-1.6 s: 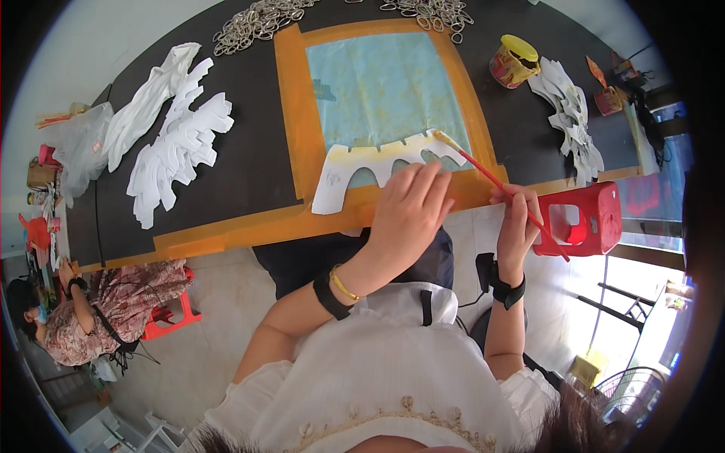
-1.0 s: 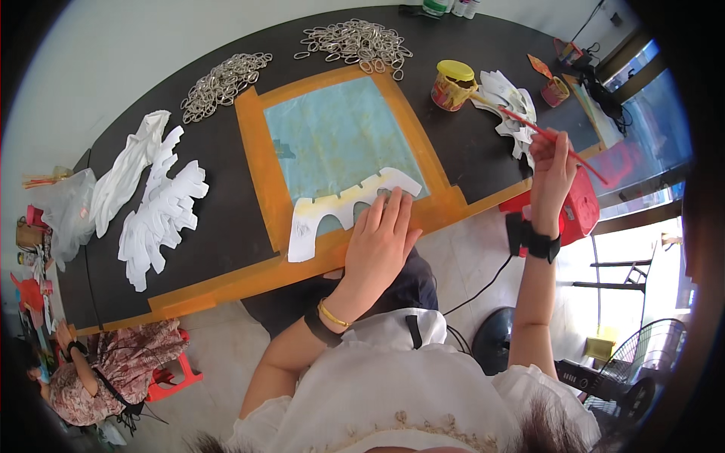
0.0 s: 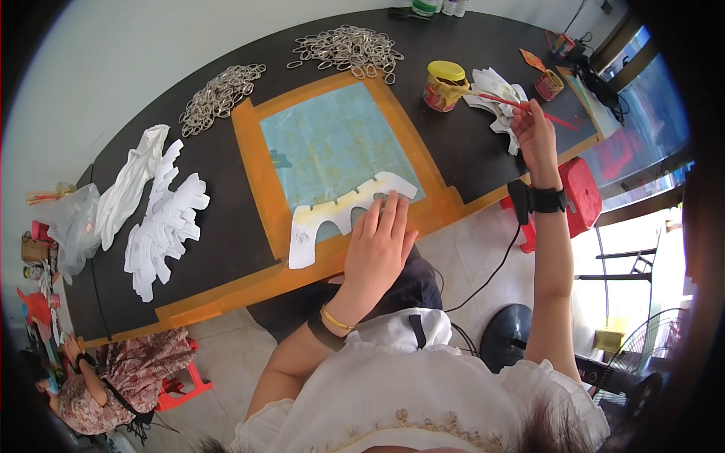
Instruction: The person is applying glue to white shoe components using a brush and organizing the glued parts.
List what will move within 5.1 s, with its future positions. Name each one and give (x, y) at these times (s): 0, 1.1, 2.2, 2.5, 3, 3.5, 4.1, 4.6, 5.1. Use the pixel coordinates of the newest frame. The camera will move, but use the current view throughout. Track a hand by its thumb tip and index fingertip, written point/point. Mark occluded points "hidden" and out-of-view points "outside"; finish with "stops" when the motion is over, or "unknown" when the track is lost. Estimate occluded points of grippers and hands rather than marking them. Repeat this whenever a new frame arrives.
red-handled glue brush: (515, 104) (456, 212) (453, 215) (452, 212) (452, 203) (457, 207) (459, 211) (455, 210) (445, 216)
right hand: (533, 101)/(519, 102) (460, 210)/(458, 210) (458, 223)/(455, 216) (464, 221)/(461, 217) (468, 210)/(465, 211) (466, 210)/(464, 209) (461, 214)/(458, 211) (461, 214)/(458, 212) (447, 223)/(443, 219)

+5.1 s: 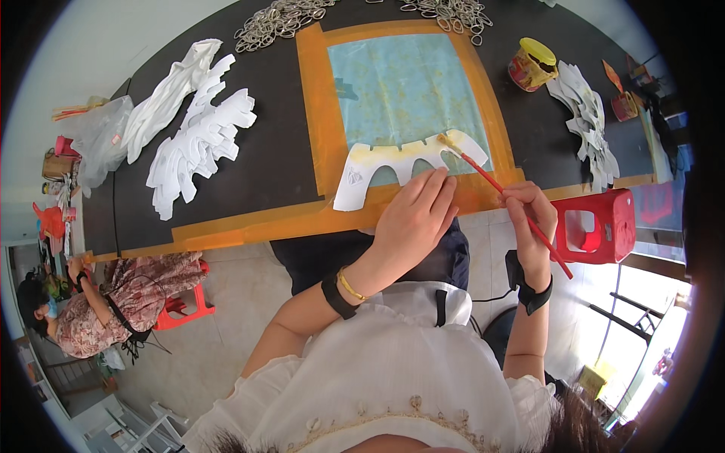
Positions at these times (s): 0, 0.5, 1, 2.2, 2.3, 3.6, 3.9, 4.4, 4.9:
red-handled glue brush: (506, 197) (499, 196) (497, 199) (506, 195) (506, 194) (496, 175) (514, 175) (517, 178) (525, 178)
right hand: (506, 205)/(504, 200) (501, 201)/(498, 196) (505, 199)/(500, 198) (516, 191)/(509, 196) (514, 190)/(506, 195) (503, 167)/(495, 175) (524, 168)/(517, 177) (527, 174)/(520, 180) (535, 177)/(528, 181)

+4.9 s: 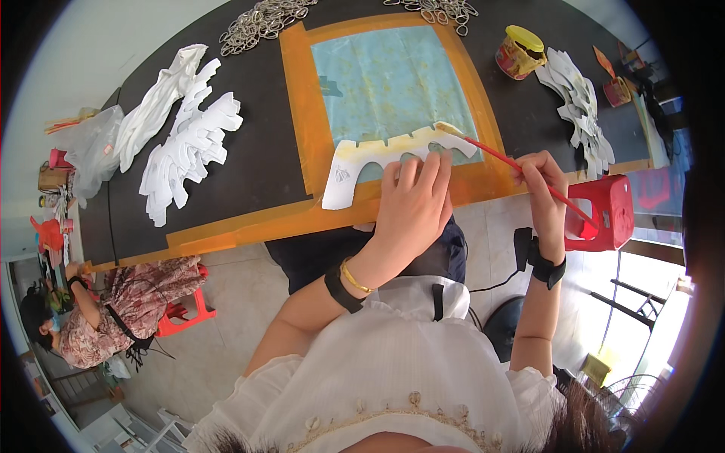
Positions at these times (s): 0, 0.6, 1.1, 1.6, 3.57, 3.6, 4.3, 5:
red-handled glue brush: (517, 168) (514, 167) (512, 181) (511, 183) (431, 172) (433, 174) (422, 201) (437, 200)
left hand: (440, 194)/(446, 161) (442, 190)/(448, 155) (441, 190)/(447, 155) (441, 189)/(448, 155) (382, 204)/(377, 181) stops
right hand: (527, 166)/(520, 170) (524, 165)/(518, 170) (526, 182)/(520, 187) (524, 183)/(518, 185) (435, 168)/(434, 173) (437, 170)/(435, 175) (423, 203)/(417, 192) (434, 206)/(430, 198)

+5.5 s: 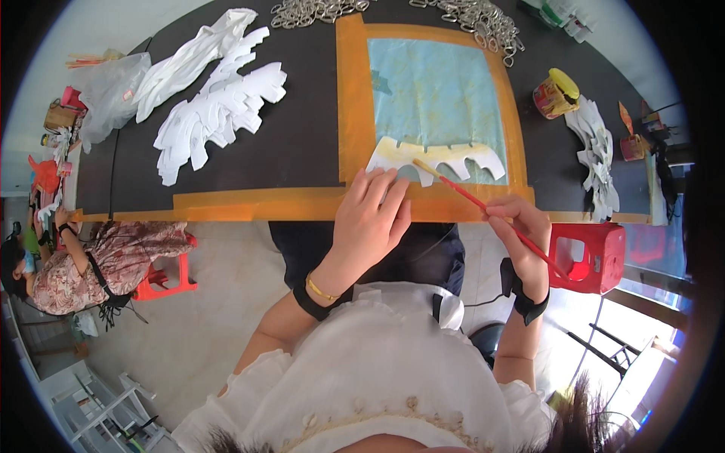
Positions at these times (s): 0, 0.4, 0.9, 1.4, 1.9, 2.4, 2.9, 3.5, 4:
red-handled glue brush: (491, 215) (564, 177) (517, 157) (513, 145) (523, 109) (494, 40) (525, 16) outside (465, 6)
white notched shoe piece: (428, 156) (428, 161) (429, 156) (426, 151) (427, 124) (423, 43) stops
left hand: (402, 202)/(405, 183) (389, 193)/(386, 182) (380, 177)/(360, 168) (381, 171)/(366, 145) (377, 128)/(365, 109) (383, 41)/(371, 34) (417, 68)/(410, 56) (396, 91)/(388, 70) (388, 83)/(386, 71)
right hand: (494, 223)/(493, 215) (564, 212)/(557, 205) (496, 176)/(501, 158) (492, 164)/(500, 158) (498, 122)/(514, 119) (481, 54)/(487, 52) (503, 25)/outside (437, 3)/outside (430, 22)/(421, 17)

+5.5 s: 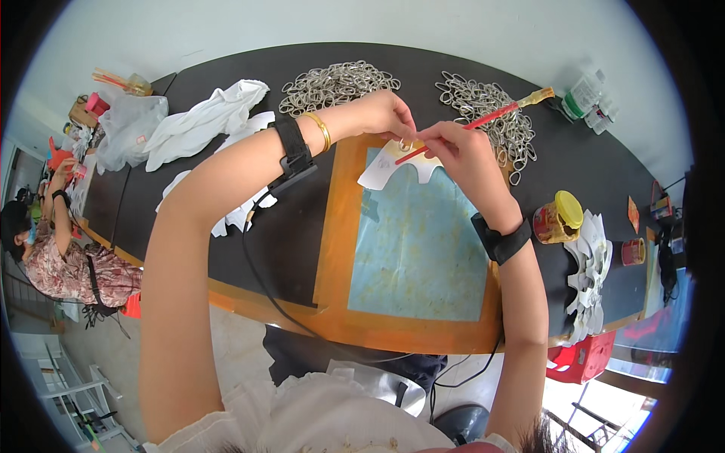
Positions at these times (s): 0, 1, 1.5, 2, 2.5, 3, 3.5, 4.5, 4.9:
red-handled glue brush: (475, 125) (475, 124) (474, 125) (511, 110) (471, 108) (473, 110) (490, 113) stops
metal ring: hidden hidden hidden hidden hidden hidden (440, 118) (426, 147) (426, 150)
left hand: (414, 138)/(410, 136) (408, 139)/(408, 131) (401, 150)/(407, 136) (396, 148)/(403, 137) (411, 122)/(409, 117) (442, 101)/(434, 93) (433, 121)/(427, 114) (428, 145)/(425, 136) (417, 153)/(415, 142)
right hand: (431, 144)/(424, 137) (432, 143)/(425, 135) (433, 143)/(426, 134) (464, 125)/(456, 118) (442, 138)/(436, 136) (443, 140)/(437, 138) (457, 134)/(449, 134) stops

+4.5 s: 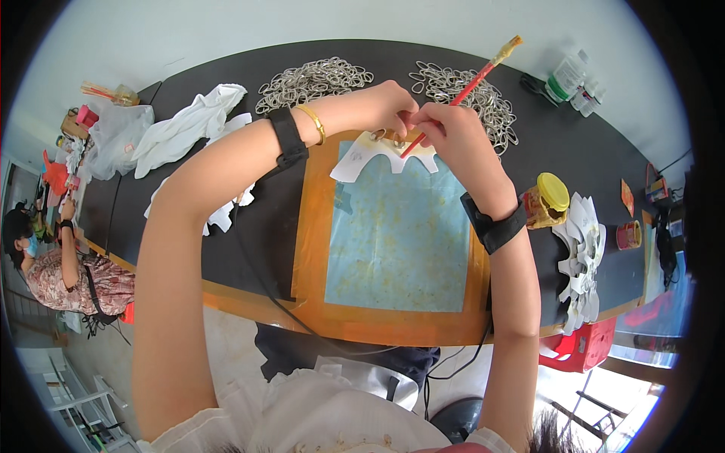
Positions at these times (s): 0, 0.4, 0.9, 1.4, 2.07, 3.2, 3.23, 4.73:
red-handled glue brush: (461, 97) (461, 97) (469, 94) (474, 98) stops
left hand: (404, 136)/(400, 127) (393, 145)/(391, 134) (395, 147)/(393, 134) (395, 141)/(396, 131) (345, 97)/(343, 88) (422, 138)/(414, 136) (422, 139)/(414, 136) (419, 149)/(418, 136)
right hand: (425, 122)/(418, 125) (425, 123)/(417, 125) (434, 119)/(426, 117) (446, 124)/(440, 122) stops

